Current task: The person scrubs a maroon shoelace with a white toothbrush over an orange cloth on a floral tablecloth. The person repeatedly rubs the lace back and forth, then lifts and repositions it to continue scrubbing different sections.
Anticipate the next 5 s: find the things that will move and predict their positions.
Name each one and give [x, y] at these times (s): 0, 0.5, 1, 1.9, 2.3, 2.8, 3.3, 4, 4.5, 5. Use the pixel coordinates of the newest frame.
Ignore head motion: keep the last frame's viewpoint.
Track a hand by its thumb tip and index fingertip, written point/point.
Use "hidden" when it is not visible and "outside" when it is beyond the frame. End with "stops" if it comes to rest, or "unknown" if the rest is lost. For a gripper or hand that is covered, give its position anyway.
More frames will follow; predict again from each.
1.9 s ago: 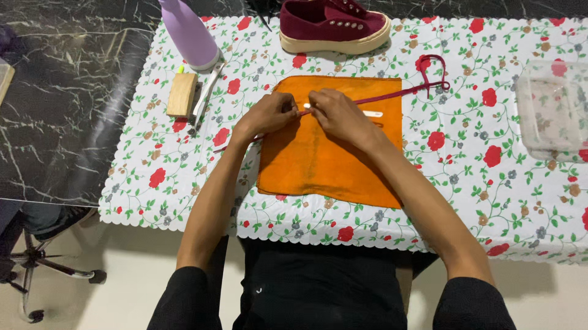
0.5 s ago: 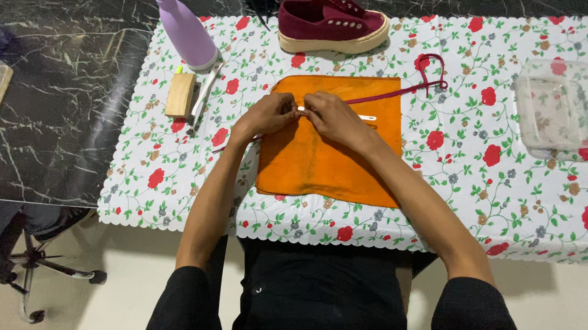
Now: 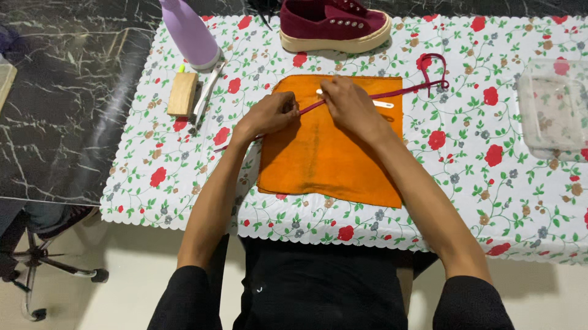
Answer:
white toothbrush: [355, 99] [356, 102] [370, 95] [364, 91] [359, 88] [373, 79] [379, 81] [395, 80] [381, 84] [385, 83]
right hand: [325, 97]/[327, 100] [324, 102]/[330, 102] [338, 93]/[342, 93] [332, 97]/[335, 100] [329, 102]/[330, 102] [342, 95]/[340, 93] [345, 93]/[349, 92] [360, 88]/[363, 89] [348, 89]/[349, 91] [351, 91]/[353, 90]

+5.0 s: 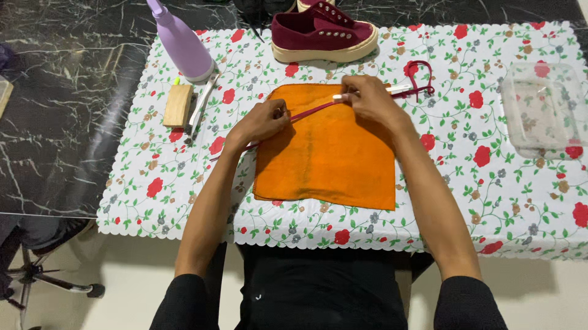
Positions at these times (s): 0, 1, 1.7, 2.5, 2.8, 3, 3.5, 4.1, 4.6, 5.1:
maroon shoelace: [311, 111] [310, 113] [308, 114] [309, 116] [311, 116] [308, 116] [308, 115] [314, 114] [323, 110] [319, 113]
white toothbrush: [373, 92] [391, 90] [391, 87] [375, 92] [379, 91] [358, 97] [357, 96] [385, 91] [423, 86] [413, 86]
left hand: [287, 121]/[285, 121] [285, 119]/[282, 125] [281, 120]/[278, 126] [283, 121]/[279, 128] [284, 121]/[279, 128] [284, 121]/[279, 128] [283, 120]/[278, 127] [286, 122]/[281, 122] [302, 111]/[297, 112] [301, 114]/[300, 106]
right hand: [341, 100]/[343, 98] [360, 98]/[363, 97] [361, 96]/[363, 95] [343, 102]/[345, 103] [351, 101]/[352, 99] [330, 107]/[332, 106] [326, 109]/[332, 106] [357, 93]/[357, 93] [397, 92]/[405, 95] [392, 89]/[389, 90]

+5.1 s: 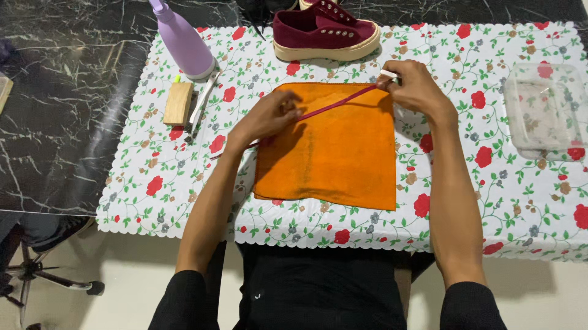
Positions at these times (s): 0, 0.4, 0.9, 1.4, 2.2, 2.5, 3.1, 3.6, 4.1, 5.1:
maroon shoelace: [320, 111] [320, 108] [310, 99] [287, 79] [293, 104] [301, 113] [287, 116] [288, 117] stops
white toothbrush: [415, 83] [409, 84] [421, 80] [432, 78] [450, 75] [423, 78] [321, 119] [324, 118] [326, 118] [328, 100]
left hand: [301, 112]/[301, 103] [358, 95]/[362, 94] [307, 89]/[308, 100] [271, 77]/[273, 90] [275, 106]/[276, 113] [283, 114]/[281, 122] stops
right hand: [394, 87]/[391, 88] [389, 84]/[377, 87] [384, 77]/[403, 91] [394, 77]/[420, 85] [419, 74]/[412, 76] [381, 76]/[387, 65] [292, 115]/[292, 114] [298, 113]/[300, 117] stops

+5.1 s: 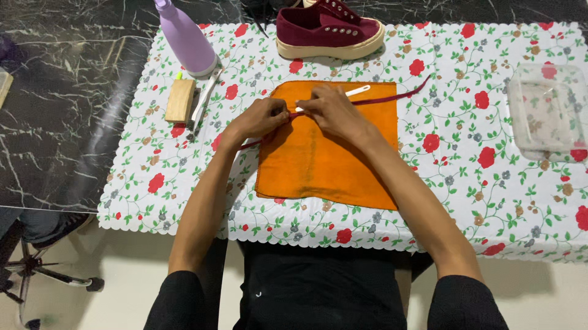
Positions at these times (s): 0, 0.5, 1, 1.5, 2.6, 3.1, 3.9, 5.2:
maroon shoelace: [295, 115] [299, 113] [299, 113] [299, 112] [310, 108] [309, 112] [307, 113] [304, 114]
white toothbrush: [333, 99] [354, 89] [349, 91] [363, 87] [372, 95] [370, 91] [380, 88] [391, 85]
left hand: [287, 115]/[284, 121] [286, 116]/[282, 122] [285, 116]/[281, 122] [284, 116]/[280, 122] [308, 112]/[304, 106] [304, 112]/[300, 112] [299, 116]/[298, 116] [290, 117]/[288, 118]
right hand: [305, 111]/[303, 112] [323, 100]/[320, 103] [318, 104]/[316, 105] [333, 102]/[331, 103] [342, 97]/[335, 97] [340, 101]/[333, 98] [349, 102]/[346, 97] [360, 102]/[355, 97]

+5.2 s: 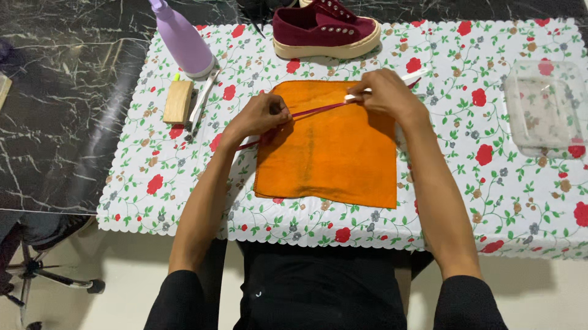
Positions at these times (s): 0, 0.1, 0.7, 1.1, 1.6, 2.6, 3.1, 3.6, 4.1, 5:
white toothbrush: [388, 83] [388, 87] [377, 91] [369, 93] [388, 88] [381, 92] [387, 89] [383, 90] [394, 88] [392, 89]
left hand: [287, 117]/[286, 117] [286, 116]/[285, 117] [287, 117]/[288, 113] [302, 104]/[300, 103] [298, 116]/[297, 117] [296, 115]/[294, 115] [293, 118]/[294, 118] [289, 117]/[289, 118] [285, 118]/[285, 118] [283, 119]/[281, 118]
right hand: [356, 101]/[351, 96] [358, 102]/[352, 97] [348, 103]/[341, 99] [338, 105]/[332, 103] [358, 102]/[353, 99] [351, 104]/[344, 99] [357, 99]/[352, 97] [358, 100]/[348, 94] [366, 100]/[355, 97] [364, 100]/[355, 96]

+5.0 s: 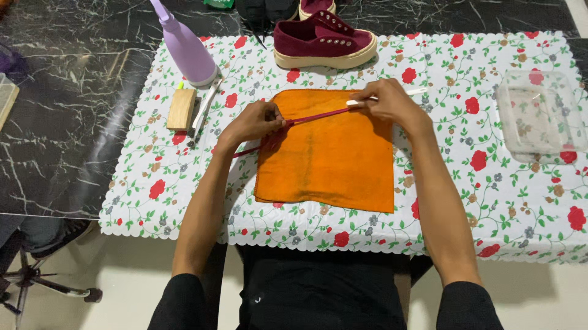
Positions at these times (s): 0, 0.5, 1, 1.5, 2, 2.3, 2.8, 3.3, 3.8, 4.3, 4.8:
white toothbrush: [387, 96] [392, 91] [391, 95] [395, 98] [400, 97] [391, 98] [402, 96] [400, 96] [417, 92] [396, 97] [418, 97]
left hand: [281, 126]/[280, 125] [282, 119]/[278, 115] [315, 120]/[313, 119] [321, 129]/[315, 124] [313, 123]/[312, 118] [311, 123]/[312, 117] [308, 124]/[309, 120] stops
right hand: [360, 107]/[351, 103] [364, 102]/[354, 96] [362, 107]/[357, 104] [368, 103]/[361, 98] [370, 110]/[364, 104] [363, 113]/[357, 106] [375, 106]/[365, 102] [368, 107]/[363, 102] [384, 103]/[380, 96] [364, 111]/[358, 104] [383, 101]/[381, 95]

